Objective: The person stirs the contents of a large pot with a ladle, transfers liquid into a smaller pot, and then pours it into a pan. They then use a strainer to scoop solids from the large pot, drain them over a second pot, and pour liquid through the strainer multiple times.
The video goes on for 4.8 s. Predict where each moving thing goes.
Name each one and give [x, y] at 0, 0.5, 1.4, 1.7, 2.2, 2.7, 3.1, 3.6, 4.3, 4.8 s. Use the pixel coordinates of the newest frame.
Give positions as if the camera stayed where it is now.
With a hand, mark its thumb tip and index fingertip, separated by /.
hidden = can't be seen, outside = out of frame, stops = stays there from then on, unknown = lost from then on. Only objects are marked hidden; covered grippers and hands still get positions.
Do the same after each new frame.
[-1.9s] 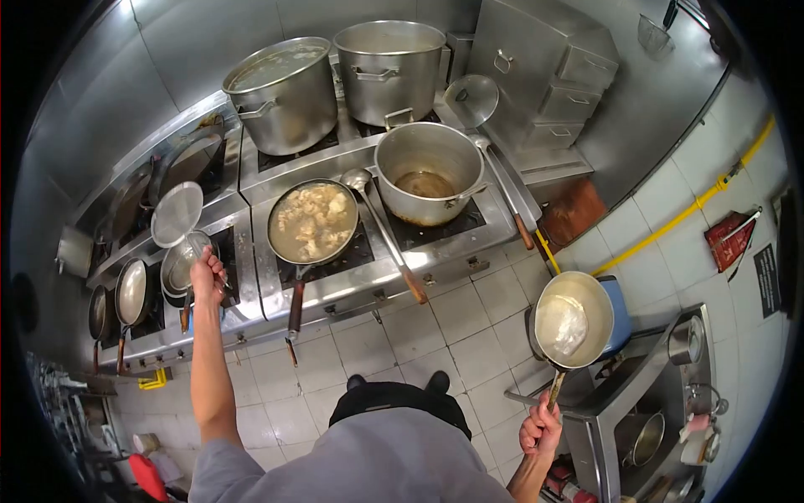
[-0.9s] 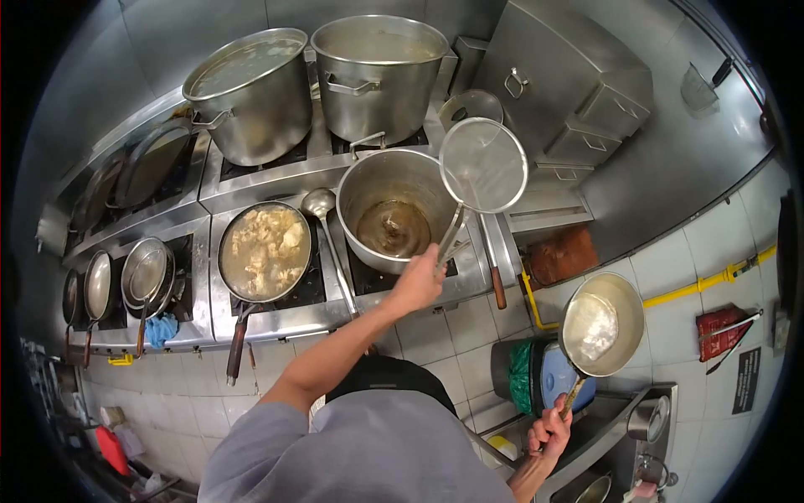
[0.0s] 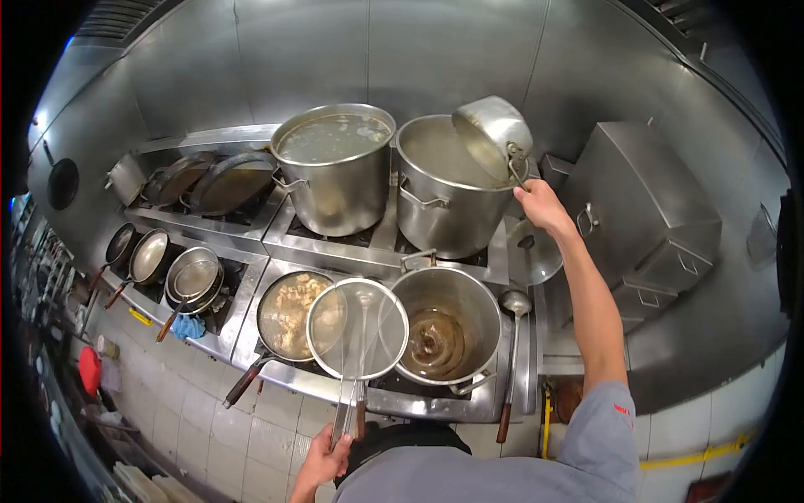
round mesh strainer with metal handle: [357, 329] [335, 361] [345, 368] [338, 348] [417, 320] [433, 321] [437, 330] [438, 325] [438, 326] [445, 320]
aluminum saucepan with long handle: [492, 137] [463, 152] [481, 159] [508, 139] [538, 199] [505, 318] [511, 319] [509, 311] [505, 294] [491, 270]
left hand: [350, 433]/[347, 439] [373, 459]/[369, 451] [383, 456]/[380, 455] [369, 452]/[368, 438] [401, 409]/[410, 392] [408, 401]/[420, 391] stops
right hand: [518, 183]/[522, 197] [485, 165]/[492, 174] [510, 174]/[518, 171] [544, 166]/[545, 161] [604, 257]/[595, 246] [546, 395]/[547, 375] [541, 402]/[543, 380] [534, 394]/[541, 375] [522, 379]/[526, 367] [541, 357]/[545, 352]

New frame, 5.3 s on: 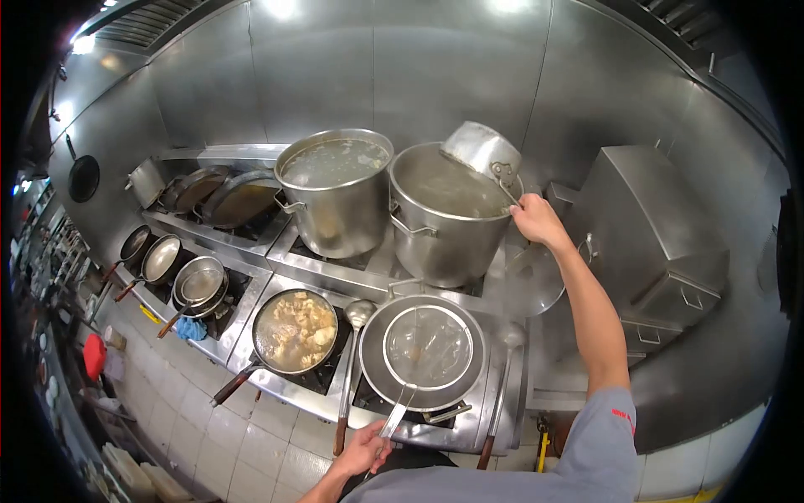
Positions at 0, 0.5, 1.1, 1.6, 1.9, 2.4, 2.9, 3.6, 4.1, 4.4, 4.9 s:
round mesh strainer with metal handle: [427, 348] [405, 353] [413, 352] [410, 352] [411, 351] [414, 359] [413, 359] [405, 362] [407, 358] [414, 356] [422, 352]
aluminum saucepan with long handle: [481, 152] [455, 187] [463, 184] [500, 181] [506, 267] [485, 350] [486, 348] [471, 342] [474, 335] [486, 326] [485, 316]
right hand: [516, 206]/[522, 212] [477, 191]/[475, 198] [492, 200]/[502, 195] [567, 233]/[564, 222] [566, 354]/[564, 334] [509, 439]/[516, 417] [502, 440]/[510, 417] [493, 437]/[500, 417] [488, 424]/[497, 413] [492, 417]/[500, 409] [492, 414]/[498, 408]

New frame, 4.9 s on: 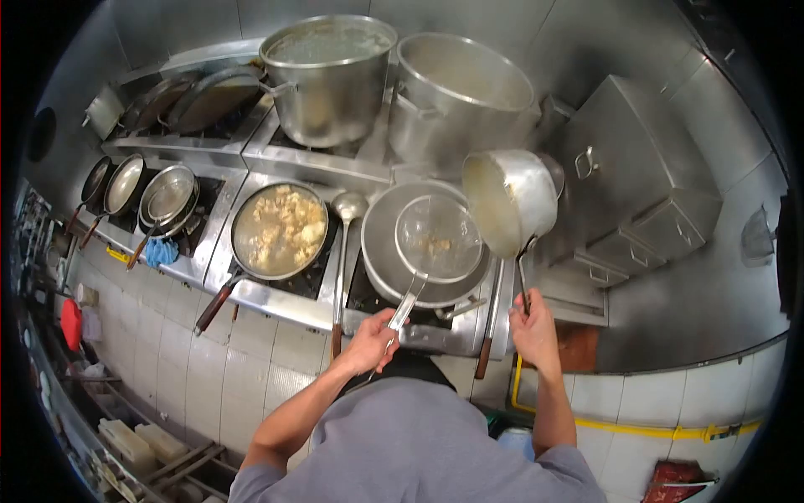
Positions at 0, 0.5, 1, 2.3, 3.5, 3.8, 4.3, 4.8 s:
round mesh strainer with metal handle: [438, 239] [435, 232] [418, 242] [430, 237] [437, 244] [438, 241] [437, 245] [434, 248]
aluminum saucepan with long handle: [509, 201] [535, 75] [490, 58] [542, 51] [524, 232] [524, 233] [517, 233] [510, 226]
left hand: [395, 329]/[407, 321] [391, 334]/[406, 322] [397, 352]/[406, 335] [396, 340]/[408, 329] [391, 334]/[404, 325] [394, 329]/[405, 323] [391, 335]/[406, 325] [390, 337]/[405, 327]
right hand: [516, 308]/[522, 301] [551, 187]/[557, 189] [516, 84]/[513, 88] [587, 91]/[585, 86] [543, 333]/[550, 308] [540, 333]/[546, 310] [532, 334]/[540, 313] [518, 326]/[527, 313]

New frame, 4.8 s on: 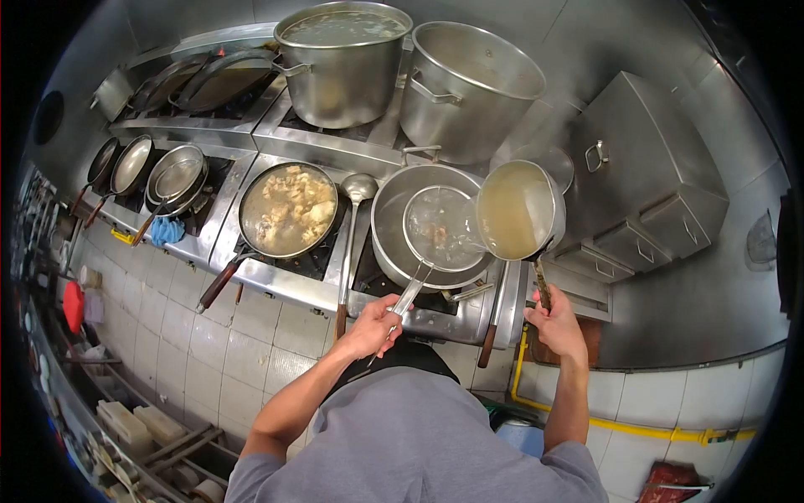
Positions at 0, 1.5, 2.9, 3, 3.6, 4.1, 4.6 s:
round mesh strainer with metal handle: [445, 229] [447, 229] [445, 221] [445, 218] [440, 210] [445, 218] [442, 224]
aluminum saucepan with long handle: [520, 210] [524, 38] [544, 40] [559, 46] [539, 198] [531, 222] [524, 217]
right hand: [526, 311]/[535, 298] [546, 82]/[548, 88] [597, 84]/[598, 81] [619, 100]/[617, 95] [592, 298]/[592, 274] [569, 326]/[570, 298] [558, 317]/[563, 295]

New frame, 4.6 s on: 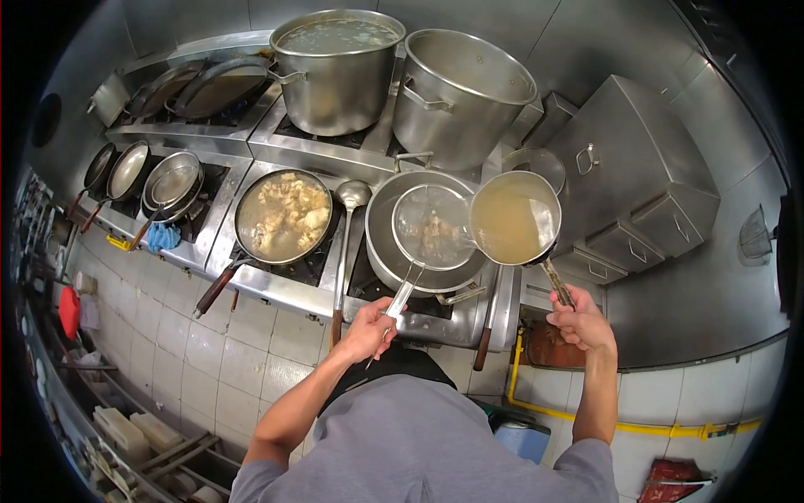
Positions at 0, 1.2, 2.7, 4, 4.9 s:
aluminum saucepan with long handle: [515, 219] [506, 199] [471, 75] [554, 141] [519, 214]
right hand: [551, 316]/[555, 294] [522, 297]/[531, 290] [490, 90]/[491, 90] [605, 229]/[603, 208] [548, 313]/[553, 291]

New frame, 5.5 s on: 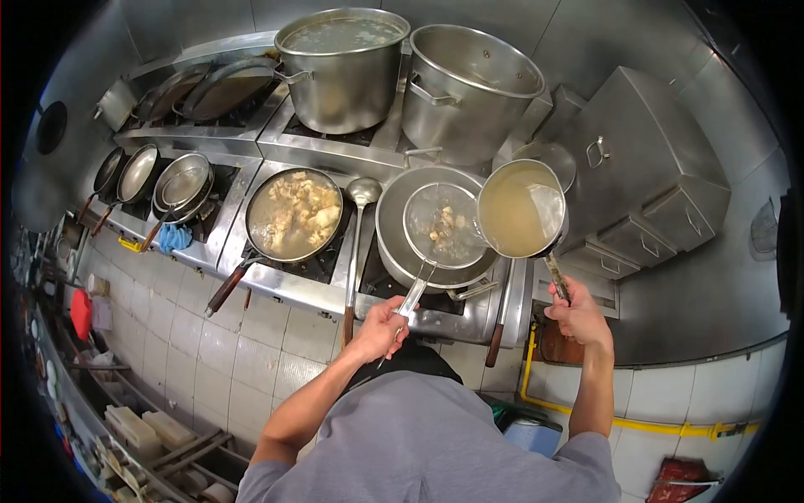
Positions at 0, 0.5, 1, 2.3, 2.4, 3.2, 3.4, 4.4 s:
round mesh strainer with metal handle: [446, 226] [444, 228] [442, 229] [431, 225] [429, 225] [438, 218] [437, 216] [444, 225]
aluminum saucepan with long handle: [523, 209] [517, 204] [518, 200] [489, 68] [486, 69] [513, 39] [543, 44] [528, 213]
right hand: [547, 310]/[553, 289] [540, 305]/[545, 289] [538, 303]/[542, 290] [508, 76]/[510, 81] [500, 77]/[501, 82] [549, 62]/[564, 67] [598, 91]/[601, 92] [557, 320]/[566, 300]

